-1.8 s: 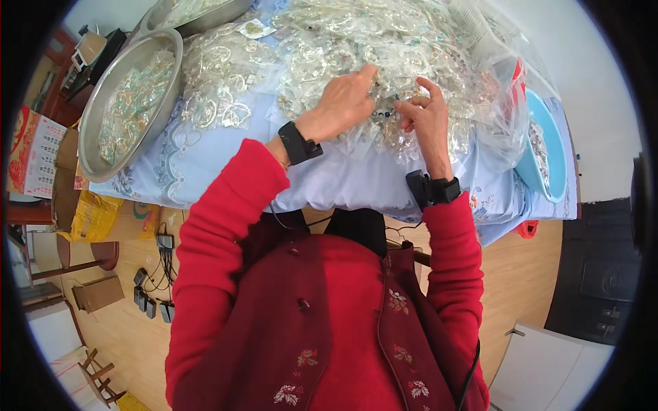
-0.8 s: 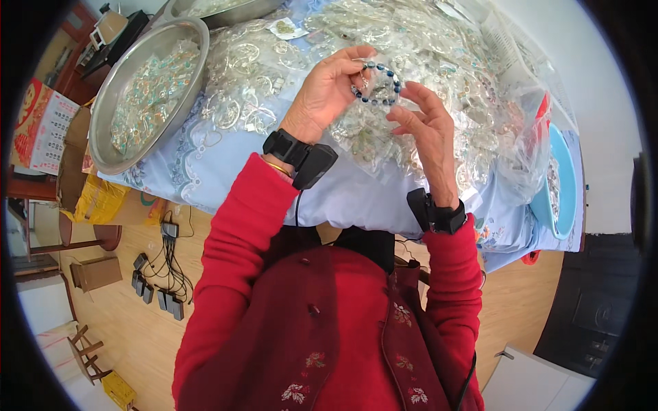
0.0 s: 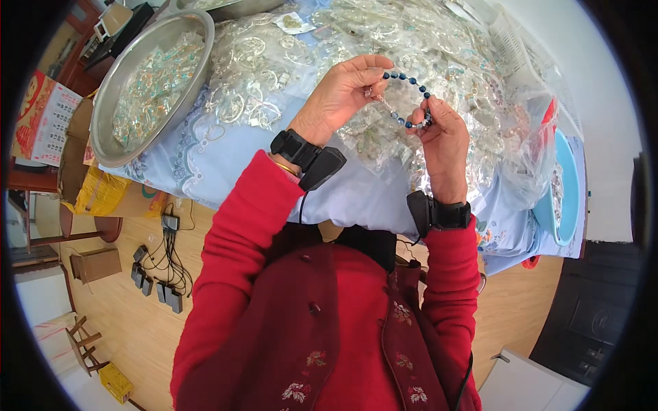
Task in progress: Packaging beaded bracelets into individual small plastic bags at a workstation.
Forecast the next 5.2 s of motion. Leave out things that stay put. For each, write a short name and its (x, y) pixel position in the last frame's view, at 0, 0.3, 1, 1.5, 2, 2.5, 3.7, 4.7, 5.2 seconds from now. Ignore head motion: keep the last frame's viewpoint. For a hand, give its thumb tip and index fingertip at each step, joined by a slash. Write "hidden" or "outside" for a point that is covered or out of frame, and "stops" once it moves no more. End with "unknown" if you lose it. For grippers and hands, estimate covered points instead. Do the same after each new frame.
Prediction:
blue beaded bracelet: (406, 100) (408, 103) (424, 99) (427, 99) (430, 103) (427, 105) (408, 96) (406, 114) (399, 117)
left hand: (381, 71)/(392, 68) (385, 74)/(397, 75) (400, 97)/(404, 101) (402, 101)/(409, 105) (395, 94)/(405, 93) (389, 87)/(398, 86) (395, 94)/(400, 82) (388, 82)/(396, 79) (391, 85)/(398, 78)
right hand: (436, 98)/(423, 104) (437, 100)/(424, 107) (454, 101)/(438, 100) (456, 100)/(441, 99) (460, 101)/(445, 102) (460, 101)/(445, 104) (438, 99)/(424, 93) (425, 98)/(412, 101) (410, 101)/(402, 104)

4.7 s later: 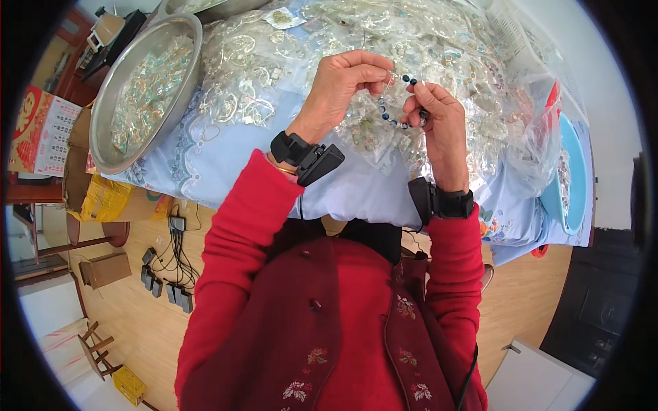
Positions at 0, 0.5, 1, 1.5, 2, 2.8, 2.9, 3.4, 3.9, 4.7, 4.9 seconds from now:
left hand: (381, 70)/(389, 66) (383, 73)/(391, 65) (391, 84)/(396, 63) (386, 82)/(393, 61) (391, 89)/(398, 82) (397, 95)/(400, 87) (398, 99)/(400, 89) (396, 88)/(397, 84) (393, 80)/(402, 82) (386, 77)/(392, 71) (380, 72)/(386, 66)
right hand: (420, 84)/(408, 88) (405, 88)/(397, 91) (416, 84)/(404, 85) (429, 81)/(415, 82) (421, 81)/(410, 83) (428, 77)/(414, 86) (427, 77)/(413, 85) (421, 76)/(407, 89) (425, 76)/(409, 90) (421, 82)/(407, 84) (413, 85)/(401, 85)

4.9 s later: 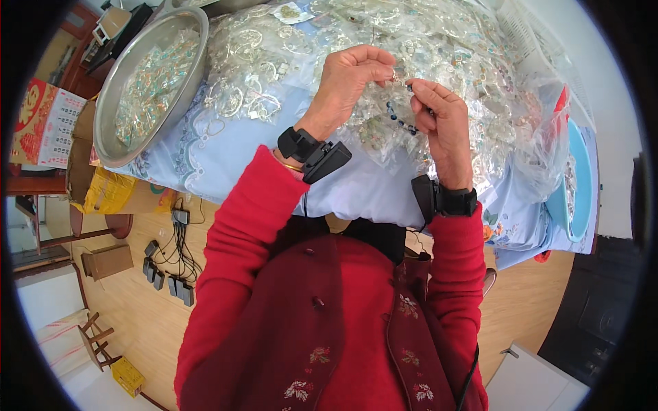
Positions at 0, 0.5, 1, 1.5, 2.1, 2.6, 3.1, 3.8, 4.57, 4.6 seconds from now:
blue beaded bracelet: (407, 107) (405, 110) (410, 108) (407, 100) (401, 101) (397, 102) (393, 104) (391, 105) (403, 104) (403, 104)
left hand: (389, 70)/(394, 64) (389, 73)/(394, 66) (406, 81)/(410, 75) (398, 80)/(405, 76) (405, 90)/(408, 84) (403, 83)/(405, 84) (402, 82)/(405, 84) (406, 95)/(409, 94) (404, 84)/(409, 96) (404, 82)/(409, 95)
right hand: (422, 84)/(409, 84) (412, 88)/(404, 88) (427, 82)/(415, 84) (438, 81)/(427, 80) (430, 80)/(418, 80) (420, 83)/(411, 81) (424, 82)/(416, 85) (424, 79)/(417, 81) (432, 79)/(423, 85) (432, 79)/(422, 85)

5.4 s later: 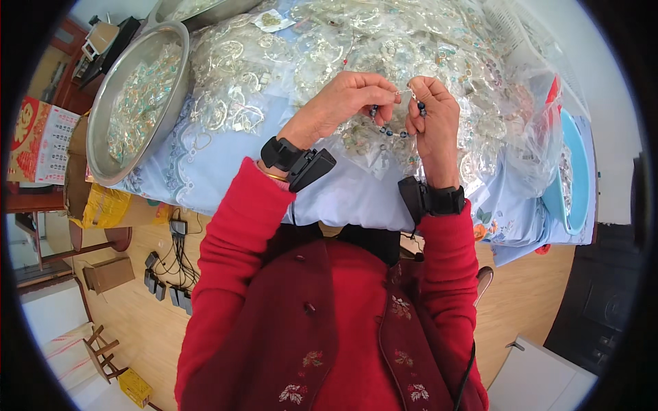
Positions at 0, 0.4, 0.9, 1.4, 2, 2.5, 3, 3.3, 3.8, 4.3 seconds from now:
blue beaded bracelet: (397, 113) (385, 116) (378, 112) (380, 113) (382, 111) (383, 110) (383, 113) (389, 108) stops
left hand: (390, 96)/(398, 101) (391, 94)/(398, 95) (389, 90)/(392, 94) (387, 93)/(391, 95) (379, 80)/(383, 82) (378, 79)/(383, 81) (387, 90)/(389, 90) (374, 77)/(385, 77) (375, 83)/(384, 76) (378, 79)/(384, 76)
right hand: (418, 79)/(411, 83) (409, 82)/(403, 86) (402, 82)/(395, 84) (406, 82)/(399, 83) (407, 82)/(400, 84) (408, 81)/(400, 87) (405, 84)/(398, 89) (419, 81)/(408, 83) (425, 80)/(413, 82) (425, 80)/(414, 83)

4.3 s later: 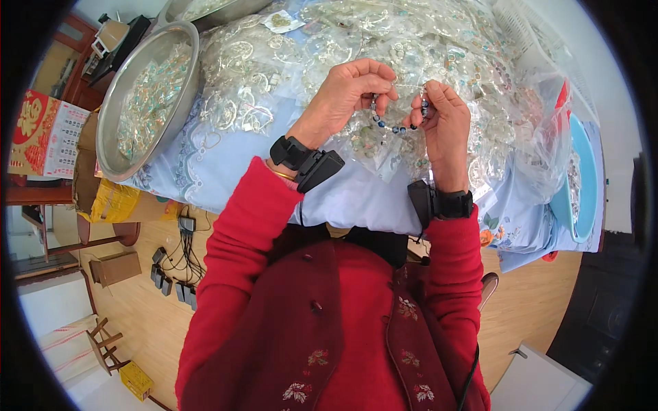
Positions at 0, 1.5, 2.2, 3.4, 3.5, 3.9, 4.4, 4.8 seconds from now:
blue beaded bracelet: (399, 109) (400, 84) (401, 95) (410, 95) stops
left hand: (387, 82)/(393, 79) (381, 78)/(390, 76) (392, 81)/(400, 76) (387, 69)/(392, 65) (391, 70)/(395, 65) (400, 91)/(406, 87) (403, 92)/(406, 91) (398, 85)/(401, 86)
right hand: (434, 82)/(422, 86) (425, 80)/(417, 70) (424, 78)/(414, 73) (434, 76)/(420, 69) (433, 75)/(420, 69) (433, 77)/(420, 72) (439, 74)/(425, 71) (443, 73)/(428, 70)

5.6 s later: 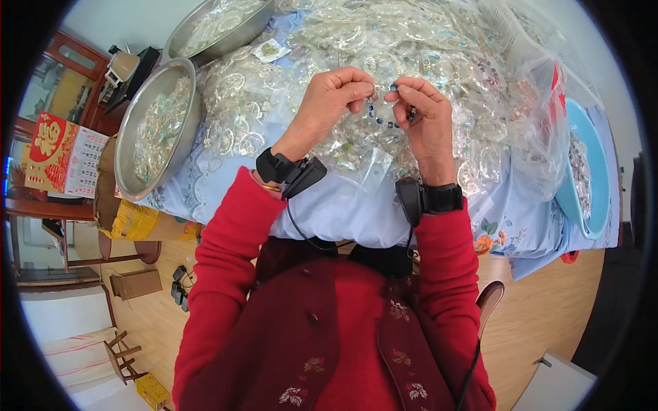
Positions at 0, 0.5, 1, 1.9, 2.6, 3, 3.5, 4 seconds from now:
blue beaded bracelet: (391, 106) (393, 109) (388, 111) (389, 109) (390, 109) (386, 110) (378, 114) (377, 114)
right hand: (406, 86)/(399, 82) (409, 89)/(403, 83) (402, 85)/(391, 89) (410, 77)/(394, 87) (411, 80)/(396, 86) (406, 83)/(395, 84) (388, 102)/(393, 82) (385, 101)/(387, 87)

